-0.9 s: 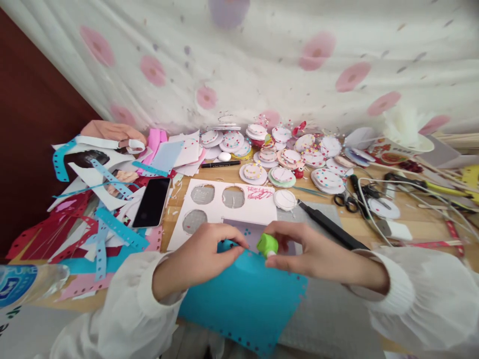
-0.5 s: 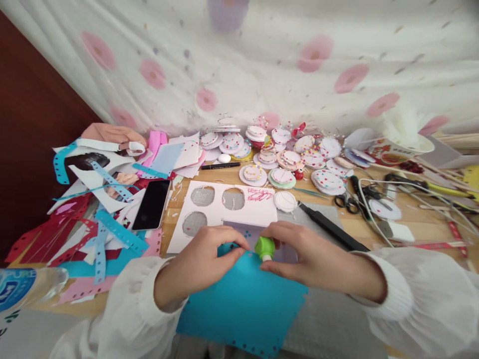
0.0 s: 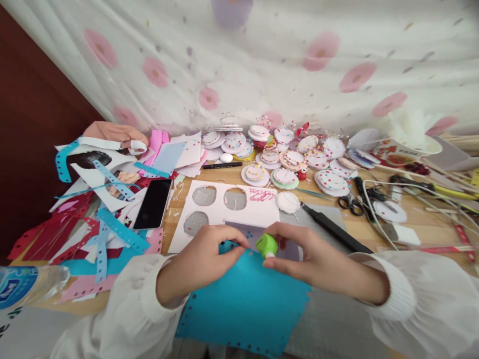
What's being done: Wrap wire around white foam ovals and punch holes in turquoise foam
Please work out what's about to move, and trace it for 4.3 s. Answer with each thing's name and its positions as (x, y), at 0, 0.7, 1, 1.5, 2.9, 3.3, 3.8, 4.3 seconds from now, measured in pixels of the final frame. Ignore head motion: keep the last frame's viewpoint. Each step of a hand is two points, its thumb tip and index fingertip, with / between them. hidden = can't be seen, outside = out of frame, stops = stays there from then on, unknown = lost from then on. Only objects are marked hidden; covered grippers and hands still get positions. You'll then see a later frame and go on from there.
turquoise foam sheet: (244, 299) (246, 303) (248, 301) (255, 302) (250, 313) (247, 317) (256, 306) (253, 313)
small green craft punch: (267, 246) (263, 256) (264, 257) (266, 254) (259, 258) (258, 256) (260, 238) (260, 247)
left hand: (241, 247)/(253, 249) (242, 247)/(254, 249) (244, 248)/(254, 250) (245, 247)/(255, 251) (252, 284)/(246, 269) (251, 273)/(230, 267) (254, 270)/(231, 265) (252, 265)/(237, 272)
right hand: (263, 264)/(263, 249) (263, 276)/(254, 255) (264, 282)/(252, 253) (261, 271)/(258, 255) (257, 272)/(261, 271) (254, 269)/(251, 264) (258, 244)/(255, 244) (261, 259)/(251, 247)

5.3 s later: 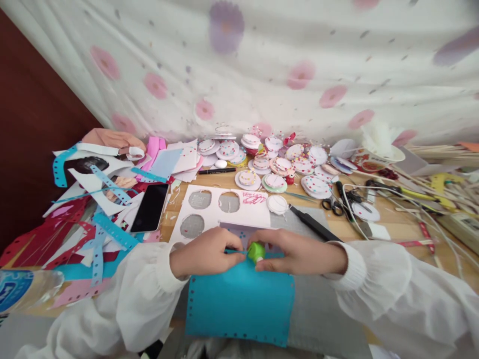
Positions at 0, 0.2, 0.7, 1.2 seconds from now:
left hand: (244, 258)/(236, 266) (243, 256)/(240, 263) (243, 251)/(241, 255) (243, 251)/(242, 256)

